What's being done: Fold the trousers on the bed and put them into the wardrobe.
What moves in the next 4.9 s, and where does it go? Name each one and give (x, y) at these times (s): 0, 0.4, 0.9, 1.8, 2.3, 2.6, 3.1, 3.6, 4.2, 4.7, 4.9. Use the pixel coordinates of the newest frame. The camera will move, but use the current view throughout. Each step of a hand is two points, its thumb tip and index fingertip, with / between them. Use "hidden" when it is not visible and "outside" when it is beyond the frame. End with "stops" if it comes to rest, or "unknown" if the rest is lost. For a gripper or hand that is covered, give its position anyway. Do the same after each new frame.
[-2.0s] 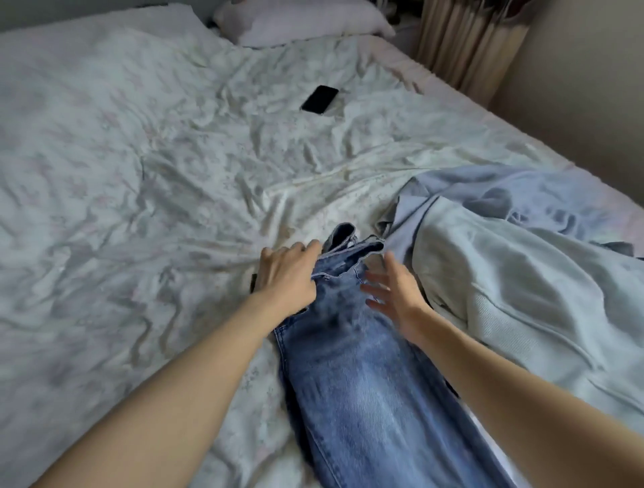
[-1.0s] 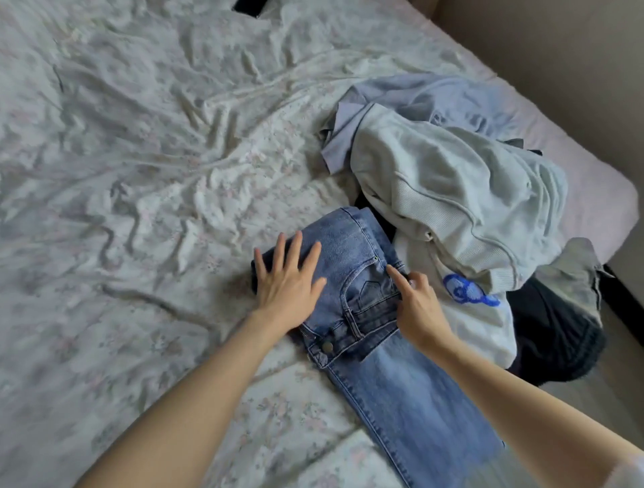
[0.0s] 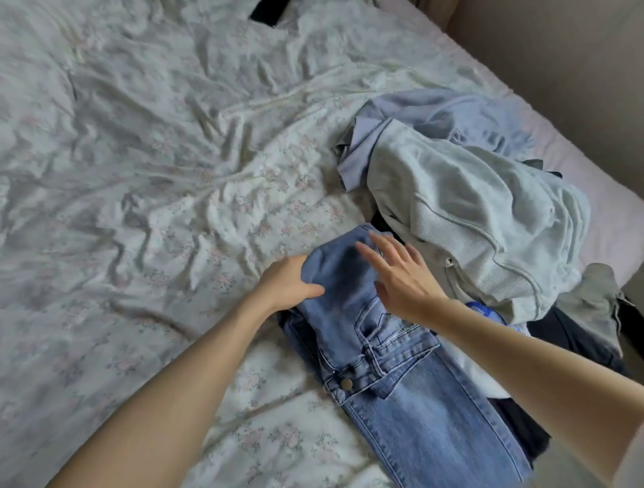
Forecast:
blue denim jeans: (390, 364) (379, 352) (339, 309) (392, 379) (367, 352) (364, 340) (331, 291) (347, 311) (332, 313) (334, 317) (336, 320)
left hand: (321, 291)/(312, 279) (307, 272)/(300, 259) (250, 196)/(225, 173) (376, 419)/(361, 382) (311, 307)/(286, 280) (309, 304)/(289, 280) (236, 235)/(227, 197) (357, 372)/(322, 330) (270, 356)/(262, 342) (352, 373)/(353, 390) (344, 390)/(340, 401)
right hand: (375, 278)/(358, 235) (353, 238)/(344, 222) (324, 154)/(308, 136) (420, 358)/(408, 342) (350, 282)/(319, 242) (351, 253)/(338, 242) (331, 182)/(315, 159) (417, 312)/(385, 287) (354, 351)/(335, 311) (357, 276)/(349, 254) (359, 283)/(345, 256)

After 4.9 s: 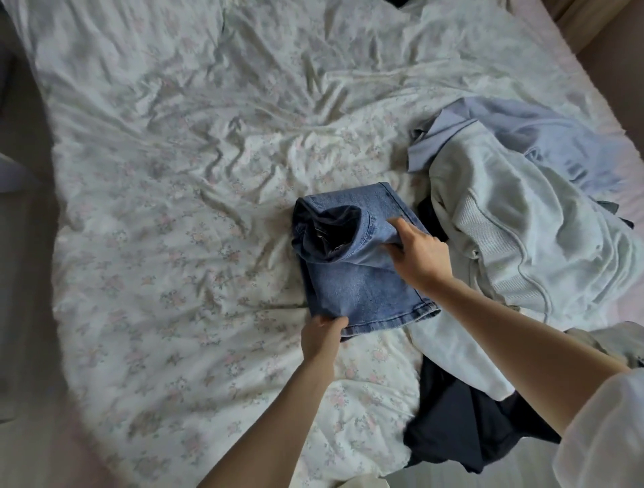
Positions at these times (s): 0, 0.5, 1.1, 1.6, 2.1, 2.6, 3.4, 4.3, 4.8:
blue denim jeans: (359, 262) (356, 269) (361, 268) (357, 277) (372, 212) hidden hidden hidden hidden
left hand: (345, 317)/(339, 322) (302, 310)/(290, 303) (342, 313)/(336, 317) (360, 241)/(349, 213) (342, 197)/(300, 178) unknown
right hand: (389, 239)/(385, 215) (376, 331)/(361, 302) (392, 330)/(396, 321) (382, 306)/(396, 316) (409, 233)/(460, 188) unknown

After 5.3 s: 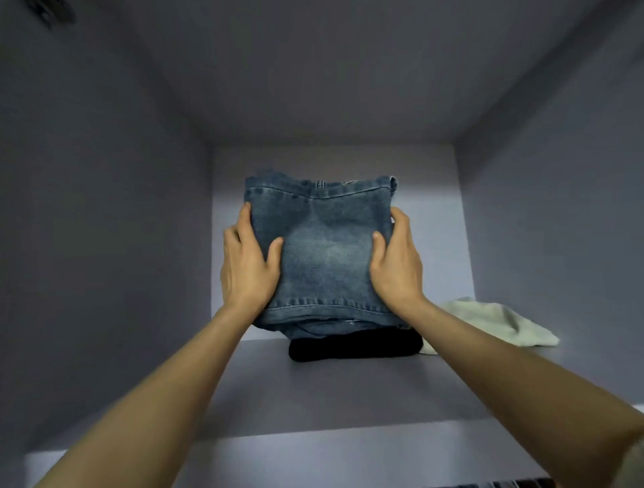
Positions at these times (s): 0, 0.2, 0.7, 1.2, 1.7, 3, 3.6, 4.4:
blue denim jeans: (322, 257) (272, 271) (239, 338) (237, 334) (250, 330) hidden hidden hidden
left hand: (278, 235)/(244, 201) (236, 244)/(210, 214) (225, 311)/(221, 303) (220, 337)/(213, 329) (185, 372)/(180, 344) unknown
right hand: (377, 231)/(387, 205) (311, 241)/(319, 223) (261, 314)/(260, 309) (246, 341)/(258, 322) (256, 352)/(245, 347) unknown

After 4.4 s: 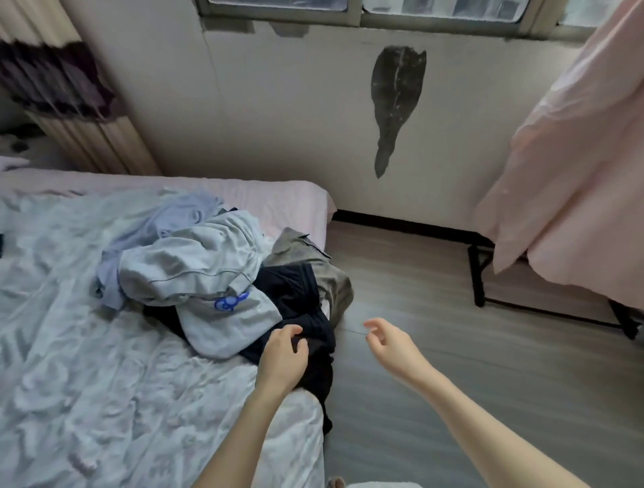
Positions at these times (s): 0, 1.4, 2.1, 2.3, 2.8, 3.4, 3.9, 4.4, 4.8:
black drawstring trousers: (297, 312) (242, 292) outside outside outside (420, 38) (621, 22) (548, 147) (459, 192)
left hand: (302, 337)/(301, 324) (231, 259)/(180, 241) outside unknown
right hand: (370, 333)/(361, 324) (160, 212)/(162, 216) outside unknown

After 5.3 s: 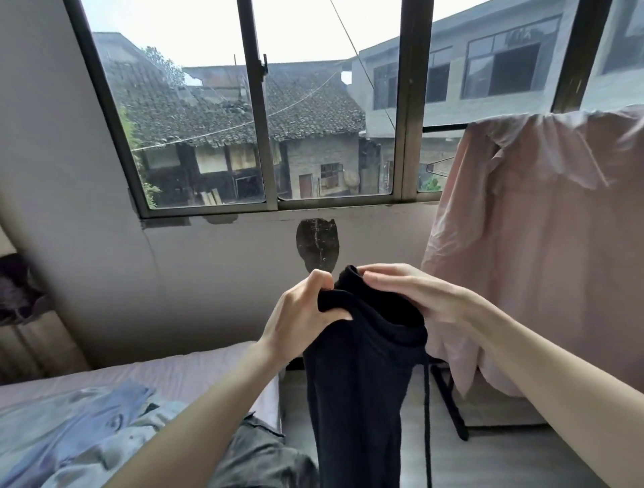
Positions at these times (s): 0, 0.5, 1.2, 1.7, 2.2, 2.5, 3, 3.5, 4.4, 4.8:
black drawstring trousers: (362, 382) (366, 381) (345, 390) (349, 395) (337, 393) (350, 415) (372, 458) outside outside outside
left hand: (352, 311)/(329, 290) (322, 316)/(339, 295) (343, 293)/(333, 289) (340, 296)/(331, 299) (326, 287)/(313, 294) (328, 326)/(307, 300) (352, 369)/(288, 369) outside outside outside
right hand: (359, 283)/(343, 278) (379, 268)/(366, 265) (344, 282)/(332, 283) (339, 279)/(346, 284) (369, 303)/(381, 293) (359, 276)/(363, 259) (323, 293)/(313, 267) outside outside outside

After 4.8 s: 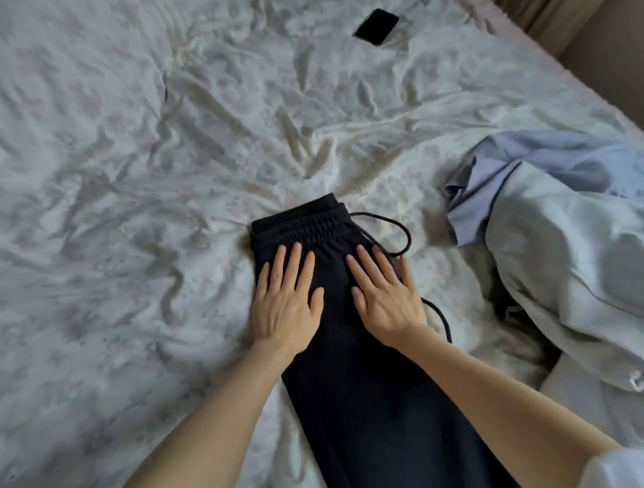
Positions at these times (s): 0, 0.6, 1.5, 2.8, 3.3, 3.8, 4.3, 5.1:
black drawstring trousers: (367, 377) (390, 430) (372, 404) outside outside outside (436, 464) outside
left hand: (319, 289)/(305, 261) (369, 425)/(369, 372) (307, 258)/(280, 227) (421, 465)/(398, 409) (344, 423)/(337, 375) (340, 403)/(315, 363) (318, 321)/(303, 296) (370, 398)/(365, 374)
right hand: (355, 288)/(355, 262) (389, 380)/(384, 339) (339, 349)/(337, 304) (476, 420)/(462, 400) (468, 393)/(468, 341) (424, 376)/(414, 343) (423, 287)/(420, 265) (513, 323)/(493, 297)

